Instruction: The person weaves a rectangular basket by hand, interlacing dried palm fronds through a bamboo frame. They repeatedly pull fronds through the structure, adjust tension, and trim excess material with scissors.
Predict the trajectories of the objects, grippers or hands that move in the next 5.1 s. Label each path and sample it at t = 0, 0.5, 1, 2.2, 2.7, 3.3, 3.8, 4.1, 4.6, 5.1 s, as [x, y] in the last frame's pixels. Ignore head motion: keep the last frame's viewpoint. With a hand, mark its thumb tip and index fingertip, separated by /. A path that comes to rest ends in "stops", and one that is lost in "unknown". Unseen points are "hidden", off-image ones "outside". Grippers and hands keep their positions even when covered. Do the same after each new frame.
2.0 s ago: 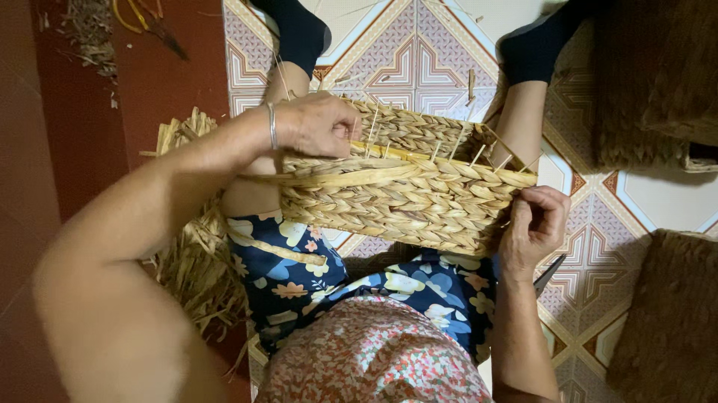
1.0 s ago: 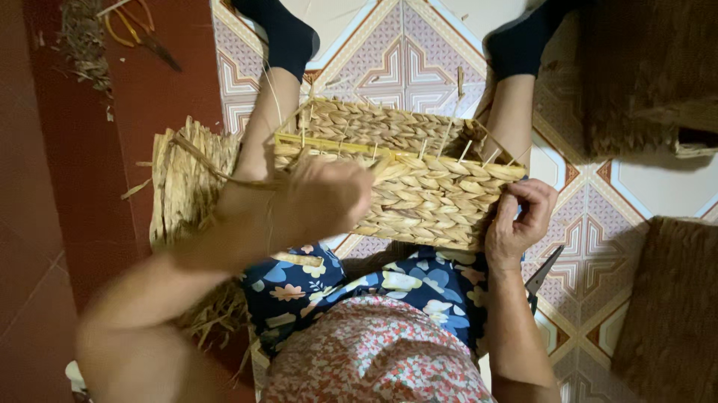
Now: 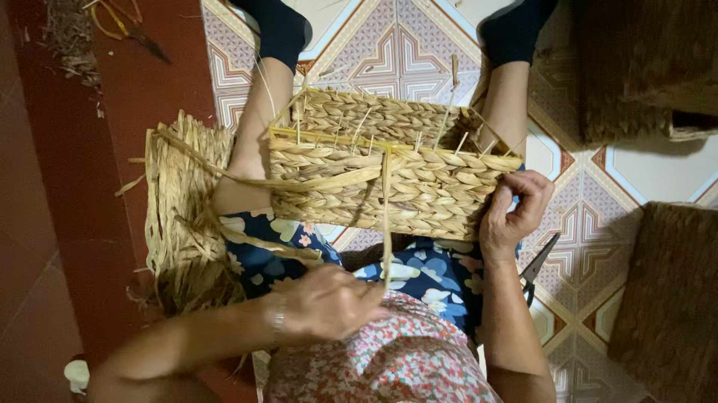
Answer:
rectangular woven basket: [393, 168] [388, 162] [399, 145] [400, 148] [400, 147] [398, 145] [401, 146] [396, 144] stops
long dried palm frond: [297, 185] [297, 185] [297, 185] [304, 180] [309, 144] [237, 192] [204, 195] [267, 91] [271, 157] [277, 159]
long dried palm frond: [387, 229] [319, 156] [319, 156] hidden [331, 178] [308, 156] [261, 185] [238, 198] [236, 213] [282, 188]
left hand: [373, 310]/[368, 291] [263, 147]/[269, 118] [288, 159]/[289, 145] [378, 141]/[380, 132] [326, 137]/[329, 126] [334, 171]/[330, 156] [334, 164]/[334, 149] [359, 140]/[360, 140] [362, 167]/[367, 155] [309, 154]/[306, 152]
right hand: [508, 181]/[510, 181] [509, 169]/[522, 150] [512, 130]/[527, 112] [397, 138]/[391, 127] [383, 146]/[385, 140] [376, 132]/[368, 121] [382, 143]/[368, 126] [381, 137]/[378, 132] [366, 139]/[357, 128] [362, 136]/[367, 136]

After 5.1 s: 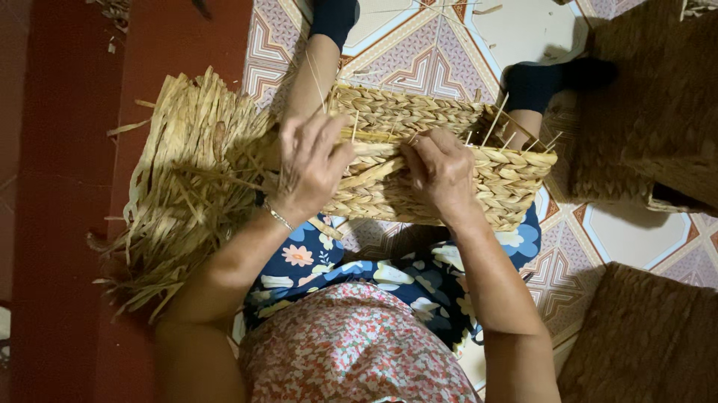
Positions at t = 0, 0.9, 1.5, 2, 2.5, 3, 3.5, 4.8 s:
long dried palm frond: [361, 149] [268, 159] [313, 157] [318, 169] [306, 148] [350, 154] [280, 161] [342, 170]
long dried palm frond: [365, 177] hidden hidden [286, 198] [293, 201] [358, 172] hidden [350, 141]
left hand: [350, 151]/[347, 148] [354, 158]/[354, 146] [386, 148]/[392, 134] [375, 166]/[388, 148] [384, 178]/[388, 167] [344, 153]/[337, 148] [360, 164]/[356, 158] [341, 142]/[333, 125]
right hand: [406, 147]/[413, 148] [393, 159]/[391, 141] [409, 147]/[411, 140] [412, 143]/[410, 136] [386, 144]/[386, 138] [390, 135]/[399, 135] [386, 160]/[378, 141] [373, 151]/[371, 142]

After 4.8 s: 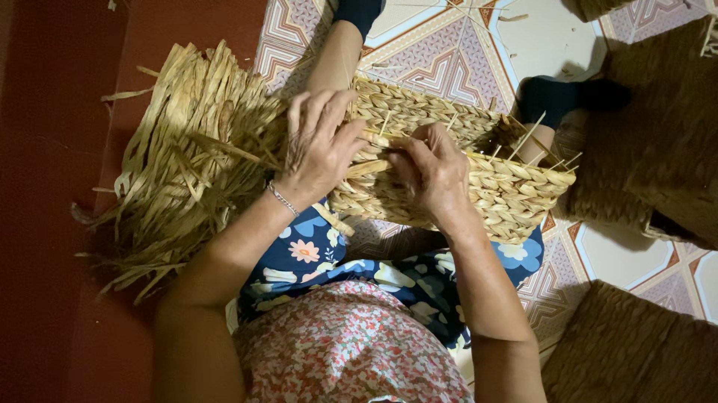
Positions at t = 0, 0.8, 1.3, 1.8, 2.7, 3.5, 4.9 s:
rectangular woven basket: [451, 165] [441, 173] [445, 168] [445, 175] [463, 155] [467, 154] [463, 160]
long dried palm frond: [365, 168] [337, 176] [330, 183] [323, 188] [273, 166] [369, 163] [348, 168]
long dried palm frond: [376, 140] [332, 150] [333, 152] [330, 152] hidden hidden hidden
dried palm frond strip: hidden hidden [208, 134] [216, 90] [297, 123] [308, 133] [283, 143]
left hand: [364, 139]/[359, 122] [232, 88]/[236, 90] [218, 96]/[223, 89] [230, 70]/[225, 67] [401, 144]/[404, 132] [350, 167]/[356, 155] [351, 136]/[350, 135]
right hand: [398, 153]/[398, 144] [420, 138]/[423, 141] [418, 143]/[417, 138] [413, 144]/[418, 139] [418, 159]/[415, 155] [404, 137]/[405, 120] [400, 131]/[410, 139]

